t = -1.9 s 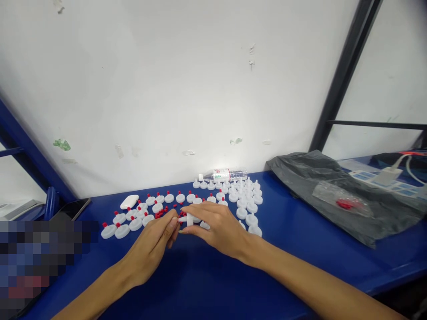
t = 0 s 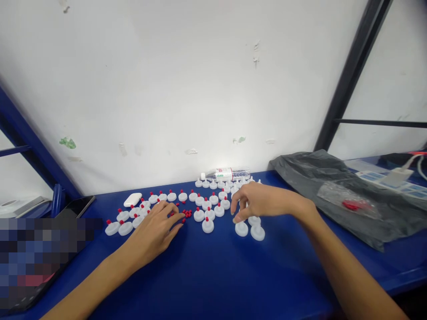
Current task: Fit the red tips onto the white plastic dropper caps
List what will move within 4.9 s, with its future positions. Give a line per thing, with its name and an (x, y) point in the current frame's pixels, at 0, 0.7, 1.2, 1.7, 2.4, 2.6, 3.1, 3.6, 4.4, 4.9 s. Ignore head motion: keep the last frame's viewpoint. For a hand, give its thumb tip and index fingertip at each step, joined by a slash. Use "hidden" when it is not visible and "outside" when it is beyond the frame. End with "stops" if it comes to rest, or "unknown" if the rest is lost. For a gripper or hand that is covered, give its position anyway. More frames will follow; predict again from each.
white plastic dropper cap: (242, 228) (216, 258) (201, 255) (192, 239) (194, 233) (194, 231) (194, 220) (191, 220) (191, 228) (186, 232)
left hand: (180, 223)/(186, 219) (181, 224)/(186, 223) (176, 221)/(186, 221) (184, 213)/(190, 214) (190, 218)/(187, 219) (188, 216)/(185, 218) (187, 213)/(188, 209) (183, 216)/(180, 235) (183, 223)/(180, 246) (182, 222)/(175, 240)
right hand: (234, 221)/(234, 217) (216, 268)/(204, 250) (199, 271)/(197, 254) (193, 250)/(189, 238) (188, 241)/(192, 231) (188, 238)/(193, 231) (191, 228)/(193, 213) (187, 231)/(187, 214) (189, 237)/(185, 217) (177, 245)/(182, 228)

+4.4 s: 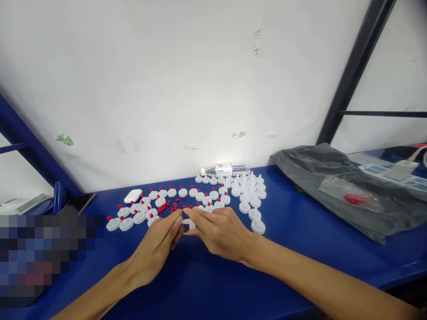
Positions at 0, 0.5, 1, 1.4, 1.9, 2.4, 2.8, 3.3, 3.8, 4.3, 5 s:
white plastic dropper cap: (189, 223) (185, 227) (167, 226) hidden hidden hidden hidden (122, 226) stops
white plastic dropper cap: (245, 208) (245, 208) (245, 208) (245, 208) (245, 208) (234, 206) (198, 249) (187, 245) (187, 236) (190, 227) (197, 222)
left hand: (183, 218)/(180, 240) (181, 218)/(175, 235) (166, 216)/(155, 229) (155, 211)/(154, 207) (162, 208)/(163, 207) (161, 207)/(164, 209) (161, 207)/(165, 211) (168, 210)/(172, 215) (184, 215)/(187, 215) (187, 215)/(189, 217) (189, 215)/(190, 215)
right hand: (188, 232)/(184, 212) (177, 240)/(181, 223) (212, 185)/(221, 200) (217, 178)/(224, 193) (234, 189)/(237, 189) (235, 203)/(235, 206) (195, 260)/(190, 248) (185, 259)/(180, 246) (183, 245)/(185, 235) (185, 231)/(186, 213) (192, 226)/(187, 195)

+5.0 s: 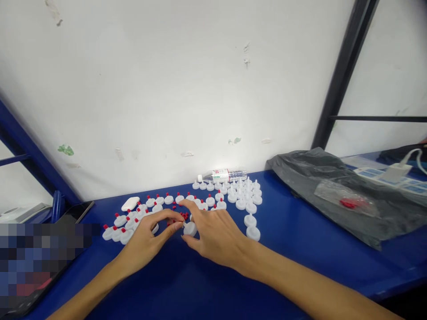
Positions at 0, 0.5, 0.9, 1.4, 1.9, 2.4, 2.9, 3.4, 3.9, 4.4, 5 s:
white plastic dropper cap: (190, 229) (192, 234) (185, 221) (182, 229) (182, 234) (195, 208) (230, 201) (229, 214) stops
white plastic dropper cap: hidden hidden hidden hidden hidden hidden hidden hidden (226, 190) (194, 224) (192, 220)
small red tip: (184, 221) (186, 228) hidden hidden hidden (186, 207) (226, 194) (229, 207) stops
small red tip: hidden hidden hidden hidden hidden hidden hidden hidden (175, 209) (185, 221) (183, 219)
left hand: (183, 222)/(185, 222) (185, 228)/(186, 231) (176, 216)/(173, 233) (174, 221)/(172, 238) (174, 229)/(180, 244) (169, 216)/(169, 232) (170, 223)/(169, 223) (169, 221)/(170, 223) (174, 216)/(176, 210) (179, 226)/(185, 223) (180, 224)/(183, 221)
right hand: (187, 234)/(182, 203) (190, 239)/(181, 215) (181, 233)/(178, 211) (176, 243)/(173, 224) (175, 250)/(174, 231) (195, 209)/(188, 204) (227, 198)/(229, 198) (240, 199)/(241, 196) (223, 188)/(222, 189) (185, 237)/(183, 214) (186, 235)/(178, 213)

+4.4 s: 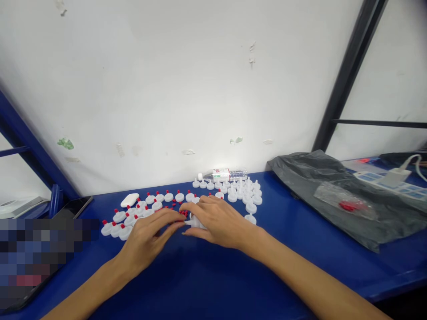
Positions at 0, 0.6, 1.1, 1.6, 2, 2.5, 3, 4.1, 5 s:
white plastic dropper cap: (194, 221) (192, 217) (186, 219) (186, 225) (184, 219) (234, 182) hidden hidden hidden
white plastic dropper cap: hidden hidden hidden hidden hidden hidden hidden (206, 205) (193, 223)
small red tip: (185, 219) (183, 216) (176, 217) (197, 202) (211, 191) (226, 179) hidden hidden hidden
small red tip: hidden hidden hidden hidden hidden hidden hidden (182, 218) (185, 227)
left hand: (179, 224)/(185, 221) (180, 222)/(183, 218) (174, 221)/(174, 235) (176, 227)/(172, 244) (172, 221)/(173, 233) (167, 230)/(169, 229) (169, 227)/(170, 231) (177, 222)/(182, 218) (180, 229)/(189, 226)
right hand: (185, 235)/(183, 212) (186, 232)/(179, 210) (183, 231)/(181, 216) (182, 235)/(180, 225) (184, 225)/(176, 219) (228, 181)/(229, 180) (237, 202)/(236, 201) (204, 209)/(201, 205) (186, 233)/(185, 218)

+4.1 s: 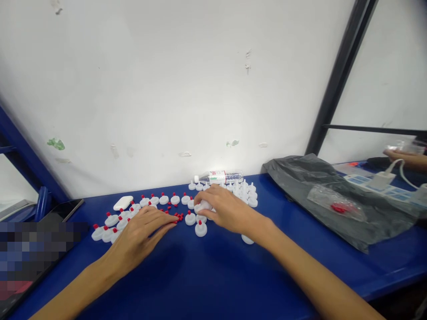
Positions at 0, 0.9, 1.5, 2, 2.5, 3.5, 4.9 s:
white plastic dropper cap: (202, 207) (189, 226) (187, 223) (182, 225) (180, 223) (225, 193) hidden
small red tip: (177, 221) (181, 230) (179, 221) hidden hidden (219, 189) hidden
left hand: (173, 226)/(178, 221) (176, 233)/(185, 229) (173, 227)/(178, 222) (170, 228)/(175, 236) (171, 224)/(172, 240) (166, 226)/(166, 229) (177, 228)/(176, 228)
right hand: (201, 212)/(197, 208) (181, 236)/(181, 221) (184, 233)/(176, 215) (176, 241)/(167, 215) (178, 230)/(169, 216) (224, 189)/(223, 191) (231, 187)/(231, 189)

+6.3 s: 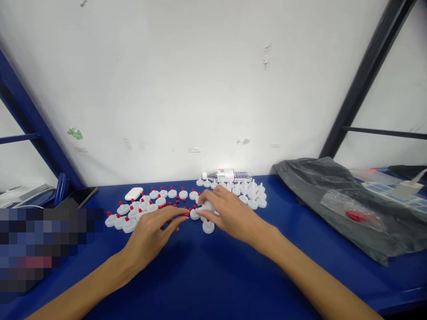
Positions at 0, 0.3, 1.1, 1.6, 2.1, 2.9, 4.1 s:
white plastic dropper cap: (206, 208) (199, 219) (198, 219) (194, 213) (192, 216) (189, 225) (217, 186)
small red tip: (187, 214) (190, 223) (189, 216) (186, 213) hidden hidden (208, 187)
left hand: (184, 220)/(188, 215) (184, 226)/(192, 221) (185, 223)/(190, 217) (182, 217)/(185, 210) (178, 220)/(180, 230) (175, 229)/(174, 243) (178, 215)/(179, 216)
right hand: (201, 212)/(202, 205) (192, 229)/(191, 213) (187, 237)/(184, 207) (194, 223)/(185, 207) (191, 225)/(184, 212) (186, 238)/(181, 219) (214, 189)/(210, 186)

